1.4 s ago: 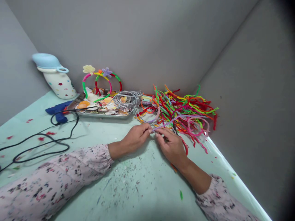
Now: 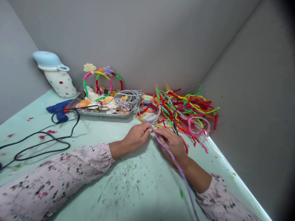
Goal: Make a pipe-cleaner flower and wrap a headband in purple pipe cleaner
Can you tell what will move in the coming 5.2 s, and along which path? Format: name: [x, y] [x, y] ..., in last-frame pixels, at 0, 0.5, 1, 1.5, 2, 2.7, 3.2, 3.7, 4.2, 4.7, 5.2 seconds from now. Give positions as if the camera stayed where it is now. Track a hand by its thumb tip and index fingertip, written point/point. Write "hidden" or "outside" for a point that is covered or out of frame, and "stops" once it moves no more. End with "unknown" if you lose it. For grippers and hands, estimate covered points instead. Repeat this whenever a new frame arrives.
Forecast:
purple pipe cleaner: [177, 165] [174, 166] [168, 170] [168, 172] [170, 173] [169, 174] [169, 174] [169, 175] [171, 174] [172, 175] [173, 176]

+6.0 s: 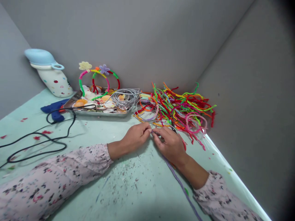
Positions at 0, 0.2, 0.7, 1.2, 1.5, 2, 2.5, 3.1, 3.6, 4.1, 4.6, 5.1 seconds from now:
left hand: [150, 130]/[150, 134] [151, 130]/[150, 135] [151, 129]/[150, 134] [153, 131]/[149, 136] [150, 124]/[146, 129] [150, 120]/[149, 130] [151, 121]/[149, 130] [152, 123]/[150, 130] stops
right hand: [155, 135]/[153, 131] [155, 135]/[153, 132] [155, 134]/[154, 131] [156, 134]/[155, 133] [157, 133]/[155, 128] [158, 133]/[155, 130] [157, 134]/[154, 132] [157, 135]/[154, 132] [157, 134]/[155, 132] [157, 135]/[154, 132] [155, 135]/[153, 126] [155, 134]/[154, 124]

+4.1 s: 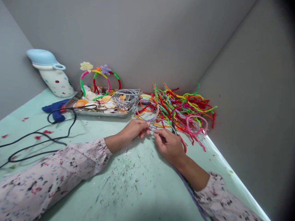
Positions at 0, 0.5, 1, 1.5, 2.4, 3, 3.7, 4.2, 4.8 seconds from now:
purple pipe cleaner: [179, 174] [178, 173] [176, 171] [174, 169] [174, 169] [170, 132] [183, 112] [189, 140] [193, 140]
thin silver metal headband: [153, 130] [154, 131] [155, 131] [155, 131] [155, 131] [156, 131] [160, 127] [155, 131] [155, 132]
right hand: [157, 136]/[154, 133] [155, 136]/[153, 127] [155, 135]/[154, 125] [156, 135]/[155, 125] [156, 134]/[154, 125] [154, 135]/[153, 127] [168, 123]/[167, 118] [156, 131]/[152, 128] [156, 133]/[154, 132]

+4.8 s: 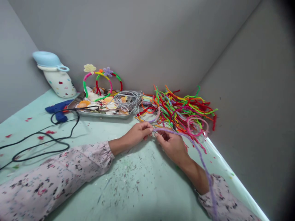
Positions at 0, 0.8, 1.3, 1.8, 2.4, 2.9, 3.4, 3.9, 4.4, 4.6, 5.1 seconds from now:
purple pipe cleaner: [194, 142] [192, 155] [197, 147] [198, 137] [196, 137] [195, 143] [186, 152] [185, 156] [182, 163] [181, 163] [176, 168]
thin silver metal headband: [156, 134] [157, 132] [156, 127] [155, 125] [155, 124] [154, 124] [154, 124] [153, 124] [154, 125] stops
left hand: [155, 130]/[153, 134] [155, 131]/[154, 135] [155, 132]/[153, 138] [156, 133]/[155, 140] [155, 131]/[154, 138] [155, 129]/[153, 137] [155, 130]/[151, 137] [153, 128]/[150, 135] stops

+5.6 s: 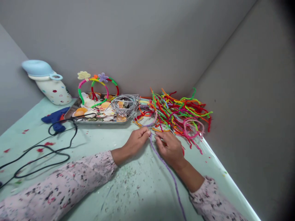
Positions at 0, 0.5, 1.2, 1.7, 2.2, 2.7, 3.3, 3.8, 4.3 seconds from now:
purple pipe cleaner: [171, 172] [158, 178] [164, 184] [165, 180] stops
left hand: [150, 132]/[147, 139] [152, 134]/[151, 138] [152, 136]/[153, 137] [152, 136]/[152, 138] [152, 136]/[153, 135] stops

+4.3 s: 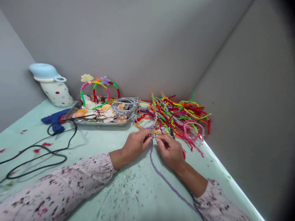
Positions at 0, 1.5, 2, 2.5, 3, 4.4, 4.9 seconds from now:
purple pipe cleaner: [166, 181] [167, 181] [167, 182] [175, 178] [177, 178] [176, 128] [176, 135]
right hand: [158, 141]/[156, 139] [158, 140]/[155, 138] [157, 141]/[154, 139] [156, 142]/[153, 138] [156, 142]/[151, 135] [159, 139]/[158, 127] [161, 139]/[163, 125]

